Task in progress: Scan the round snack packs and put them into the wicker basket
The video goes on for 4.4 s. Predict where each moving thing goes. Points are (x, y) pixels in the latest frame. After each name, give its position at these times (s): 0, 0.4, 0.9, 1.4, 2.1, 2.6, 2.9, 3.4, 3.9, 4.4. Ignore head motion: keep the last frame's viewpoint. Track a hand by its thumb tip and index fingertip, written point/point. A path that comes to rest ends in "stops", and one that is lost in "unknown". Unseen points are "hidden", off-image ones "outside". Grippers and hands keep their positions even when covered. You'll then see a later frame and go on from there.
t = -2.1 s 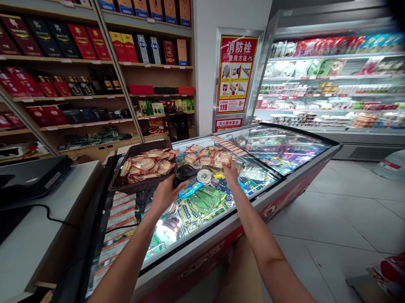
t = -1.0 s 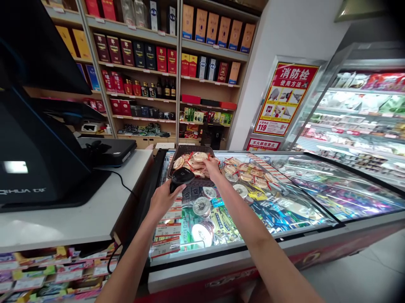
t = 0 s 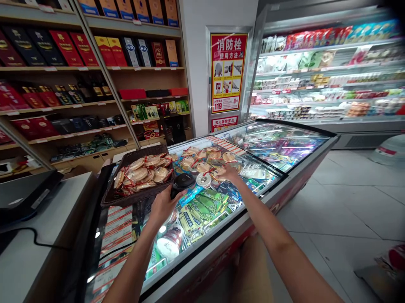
black handheld barcode scanner: (182, 183) (159, 191) (129, 210) (95, 223) (144, 186) (180, 183) (182, 185) (162, 190) (122, 194) (144, 189)
round snack pack: (219, 173) (193, 184) (159, 190) hidden hidden hidden hidden hidden hidden hidden
round snack pack: hidden hidden hidden hidden (197, 165) (202, 174) (204, 180) (187, 177) hidden hidden
left hand: (184, 190)/(178, 196) (162, 200)/(158, 204) (130, 221)/(129, 224) (96, 235)/(101, 236) (144, 194)/(143, 196) (181, 191)/(177, 193) (184, 193)/(178, 198) (165, 198)/(161, 202) (122, 203)/(123, 205) (144, 196)/(142, 200)
right hand: (217, 176)/(222, 169) (191, 179)/(196, 171) (158, 187)/(167, 177) unknown

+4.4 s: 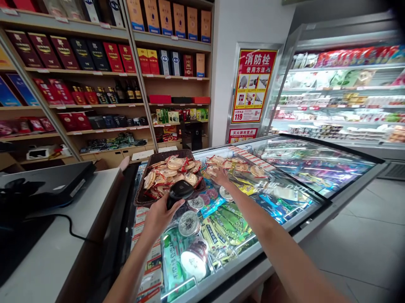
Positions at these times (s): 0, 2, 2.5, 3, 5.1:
black handheld barcode scanner: (180, 191) (155, 202) (184, 186) (196, 187) (185, 196)
round snack pack: (212, 172) (186, 164) hidden hidden hidden
round snack pack: hidden hidden (216, 160) (215, 171) hidden
left hand: (181, 199)/(176, 202) (157, 211)/(154, 215) (185, 194)/(180, 199) (198, 194)/(192, 196) (187, 205)/(182, 208)
right hand: (210, 174)/(213, 169) (187, 162)/(191, 158) (216, 160)/(222, 156) (217, 178)/(216, 170) (209, 177)/(211, 167)

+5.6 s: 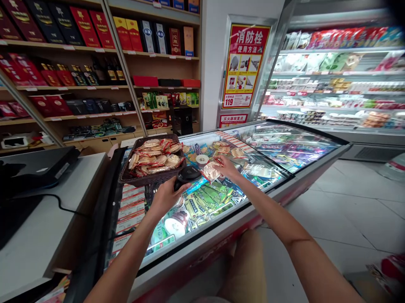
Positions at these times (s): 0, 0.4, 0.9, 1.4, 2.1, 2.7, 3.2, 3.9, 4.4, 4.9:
black handheld barcode scanner: (187, 175) (191, 176) (153, 180) (162, 177) (202, 175) (193, 178) (156, 180) (156, 181) (171, 182) (178, 184)
round snack pack: (211, 171) (213, 174) (179, 158) (176, 159) (176, 159) (176, 159) hidden hidden hidden hidden
round snack pack: hidden hidden hidden (208, 165) (228, 173) (214, 173) (176, 160) stops
round snack pack: hidden hidden hidden hidden hidden hidden hidden (190, 152) (202, 168) (207, 176)
left hand: (189, 183)/(183, 186) (193, 185)/(187, 188) (156, 189)/(152, 193) (162, 185)/(159, 189) (204, 183)/(197, 184) (194, 186)/(186, 191) (157, 188)/(154, 192) (157, 188)/(153, 195) (171, 190)/(166, 196) (179, 194)/(172, 200)
right hand: (213, 166)/(213, 159) (214, 170)/(215, 163) (183, 159)/(186, 151) (204, 165)/(210, 159) (226, 174)/(231, 162) (216, 167)/(218, 164) (182, 152)/(185, 146) (181, 155)/(181, 149) (204, 174)/(207, 168) (202, 178)/(210, 175)

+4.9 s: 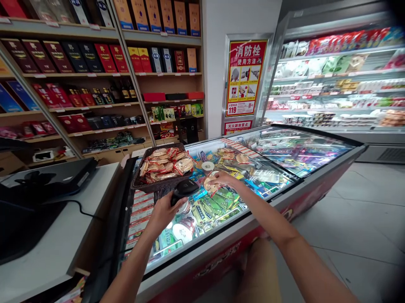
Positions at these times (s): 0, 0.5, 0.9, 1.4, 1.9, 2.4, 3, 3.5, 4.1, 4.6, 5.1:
black handheld barcode scanner: (184, 189) (193, 188) (171, 189) (153, 193) (186, 183) (193, 184) (164, 198) (148, 204) (136, 204) (155, 181) (157, 183)
round snack pack: (213, 182) (215, 183) (193, 173) (183, 170) (185, 166) stops
round snack pack: (242, 158) (242, 158) (242, 158) (242, 158) (241, 158) (240, 161) (193, 186) (170, 188) (148, 176) (146, 170) hidden
left hand: (185, 198)/(179, 204) (195, 196)/(189, 201) (172, 198)/(167, 204) (153, 201)/(152, 205) (186, 189)/(182, 195) (194, 190)/(189, 195) (166, 208)/(159, 213) (148, 215)/(146, 217) (136, 214)/(136, 217) (157, 189)/(152, 196) unknown
right hand: (208, 183)/(215, 180) (213, 185)/(214, 184) (192, 174)/(197, 170) (178, 168)/(183, 162) (237, 161)/(248, 159) (236, 166)/(245, 158) (198, 198)/(191, 176) (175, 201)/(169, 178) (155, 178)/(153, 168) (218, 156)/(220, 152) unknown

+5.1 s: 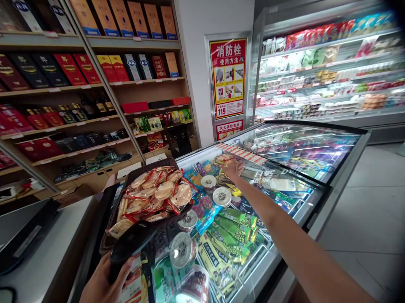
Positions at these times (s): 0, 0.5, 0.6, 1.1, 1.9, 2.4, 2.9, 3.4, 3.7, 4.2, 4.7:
black handheld barcode scanner: (141, 243) (143, 245) (147, 250) (163, 269) (130, 276) (109, 280) (126, 271) (168, 229) (171, 227) (169, 250) (168, 272)
round snack pack: (225, 175) (224, 183) (223, 195) (199, 227) (164, 218) (144, 203) hidden hidden hidden hidden hidden
round snack pack: hidden (223, 161) (223, 161) (223, 161) (223, 161) (223, 161) (223, 161) (223, 161) (220, 161) (225, 193) (212, 225)

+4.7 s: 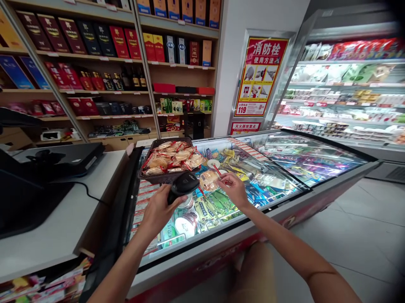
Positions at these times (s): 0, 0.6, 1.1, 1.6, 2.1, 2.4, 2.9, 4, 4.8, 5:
black handheld barcode scanner: (184, 184) (168, 192) (147, 195) (152, 194) (176, 193) (189, 187) (191, 190) (187, 192) stops
round snack pack: (210, 179) (196, 171) (171, 152) (162, 161) hidden hidden hidden hidden hidden hidden
left hand: (185, 195)/(178, 198) (171, 201)/(164, 206) (149, 203)/(145, 209) (154, 202)/(150, 208) (178, 200)/(170, 204) (190, 193)/(184, 193) (190, 196)/(186, 190) (184, 186)/(161, 165) (181, 194)/(168, 164) (182, 194)/(172, 164)
right hand: (218, 182)/(221, 184) (204, 175)/(207, 178) (176, 144)/(177, 146) (171, 158)/(169, 160) (194, 165)/(193, 166) (204, 165)/(203, 166) (204, 168)/(203, 167) (191, 183)/(199, 157) (194, 187)/(197, 160) (195, 186)/(195, 160)

